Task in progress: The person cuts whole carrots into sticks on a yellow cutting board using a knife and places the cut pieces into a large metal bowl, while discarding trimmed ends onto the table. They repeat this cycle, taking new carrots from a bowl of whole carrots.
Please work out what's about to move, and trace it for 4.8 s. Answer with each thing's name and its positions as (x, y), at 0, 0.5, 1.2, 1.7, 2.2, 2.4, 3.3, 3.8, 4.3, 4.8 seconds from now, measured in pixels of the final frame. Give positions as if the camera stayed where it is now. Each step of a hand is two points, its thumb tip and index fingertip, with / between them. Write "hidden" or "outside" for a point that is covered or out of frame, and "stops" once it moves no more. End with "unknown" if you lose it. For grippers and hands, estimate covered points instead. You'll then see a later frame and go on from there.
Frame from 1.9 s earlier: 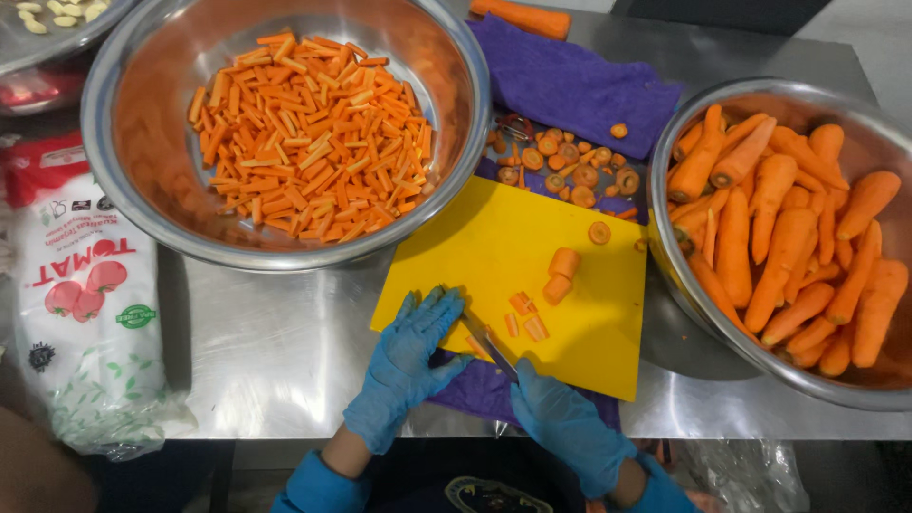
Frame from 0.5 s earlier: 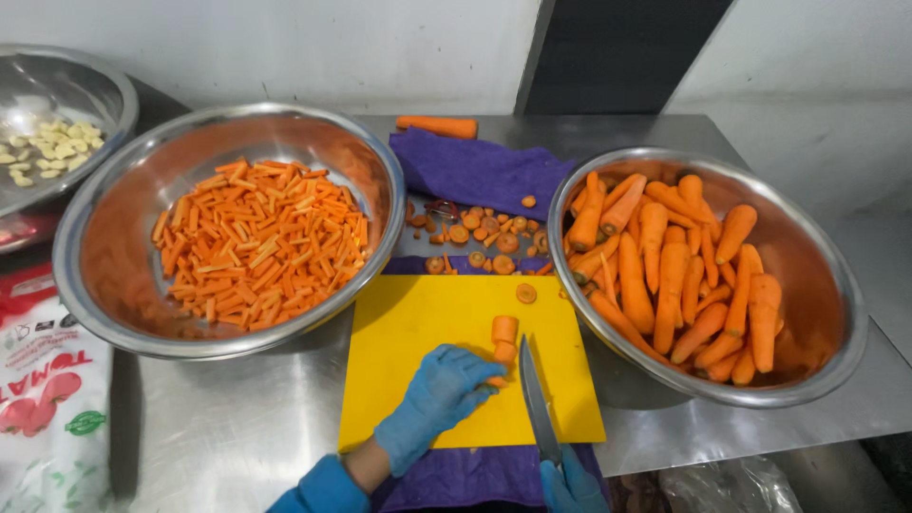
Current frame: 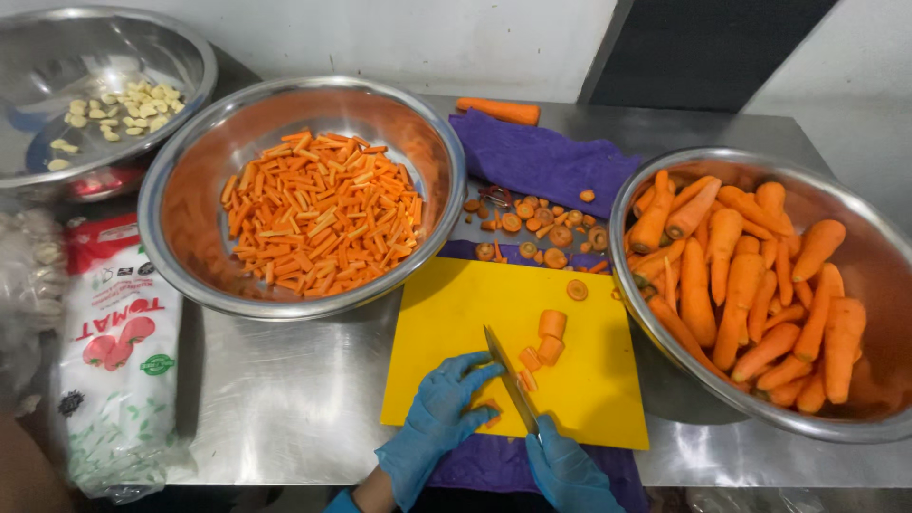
kitchen knife: (513, 383) (498, 407) (494, 399) (513, 385) (507, 409) (512, 407) (494, 379) stops
short carrot chunk: (550, 349) (550, 349) (550, 349) (550, 349) (551, 347) (540, 352) (484, 376) stops
carrot slab: (489, 415) (488, 412) (489, 407) (497, 398) hidden hidden hidden hidden hidden hidden
left hand: (488, 414)/(492, 376) (458, 401)/(484, 359) (453, 391)/(476, 353) (490, 403)/(467, 325) (552, 360)/(570, 344) (559, 354)/(568, 348) (457, 371)/(473, 330) (456, 377)/(476, 334) (447, 369)/(475, 333) (461, 393)/(465, 342)
right hand: (528, 440)/(540, 413) (511, 468)/(525, 438) (512, 461)/(523, 436) (528, 458)/(533, 431) (517, 452)/(526, 423) (526, 458)/(530, 428) (513, 433)/(521, 410) (505, 433)/(519, 413) (509, 434)/(519, 427) (502, 428)/(515, 407)

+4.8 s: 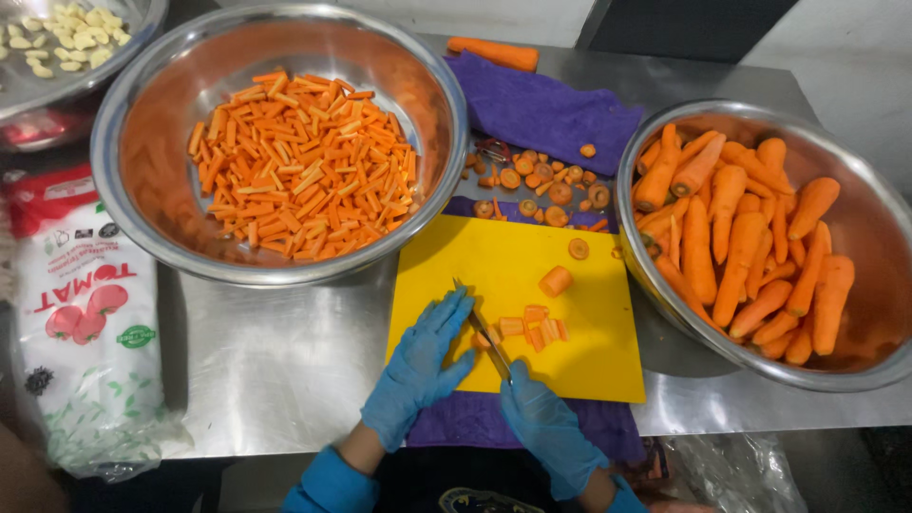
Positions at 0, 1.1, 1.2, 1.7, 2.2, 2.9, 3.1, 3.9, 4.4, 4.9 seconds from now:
kitchen knife: (487, 339) (515, 350) (517, 346) (504, 347) (496, 353) (494, 380) (520, 354) (500, 345) (496, 340) (488, 342)
short carrot chunk: (482, 341) (500, 348) (498, 349) (498, 349) (498, 347) hidden hidden hidden hidden hidden
carrot slab: (510, 326) (510, 326) (510, 326) (510, 326) (510, 326) (549, 318) (538, 334) (511, 327) (499, 329) (497, 324)
left hand: (466, 354)/(470, 303) (491, 361)/(480, 301) (492, 362)/(487, 301) (479, 355)/(490, 303) (465, 351)/(481, 311) (536, 344)/(540, 313) (509, 355)/(513, 327) (492, 364)/(474, 300) (469, 345)/(479, 293) (449, 338)/(470, 295)
right hand: (503, 386)/(514, 365) (541, 408)/(551, 387) (539, 410)/(549, 389) (525, 401)/(533, 378) (530, 406)/(535, 376) (514, 423)/(519, 399) (533, 401)/(541, 389) (528, 403)/(537, 383) (520, 387)/(528, 369) (511, 392)/(518, 371)

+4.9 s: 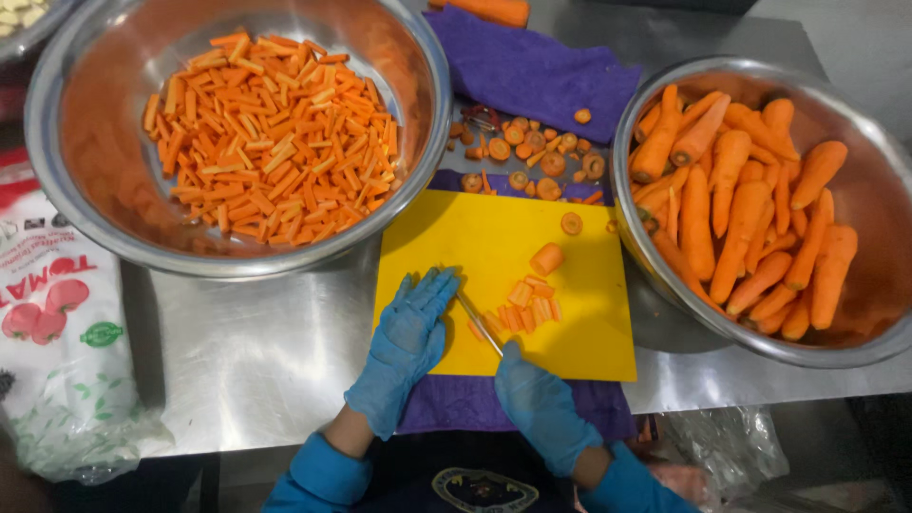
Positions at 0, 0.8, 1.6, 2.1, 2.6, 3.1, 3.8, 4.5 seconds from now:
kitchen knife: (479, 322) (495, 346) (488, 326) (488, 328) (493, 318) (480, 368) (492, 309) (487, 318)
thick carrot chunk: (547, 259) (547, 259) (547, 259) (547, 259) (547, 259) (548, 257) (480, 318) (479, 321)
carrot slab: (520, 294) (530, 288) (488, 330) (486, 330) (494, 323) (500, 317) hidden hidden
left hand: (437, 323)/(458, 279) (525, 284)/(522, 269) (449, 319)/(478, 280) (446, 320)/(476, 281) (487, 338)/(477, 256) (539, 269)/(567, 240) (466, 313)/(454, 272) (446, 319)/(475, 275)
right hand: (503, 373)/(510, 351) (509, 384)/(519, 362) (508, 385)/(518, 355) (504, 385)/(517, 360) (509, 371)/(516, 349) (515, 416)/(517, 399) (512, 367)/(524, 349) (506, 369)/(518, 355)

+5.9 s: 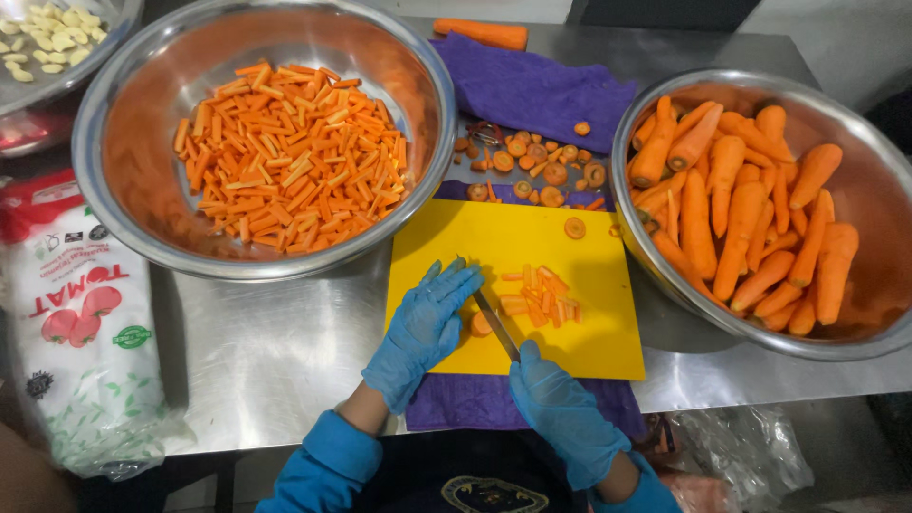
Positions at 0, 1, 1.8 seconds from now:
right hand: (515, 372)/(527, 349) (509, 372)/(522, 353) (527, 393)/(528, 362)

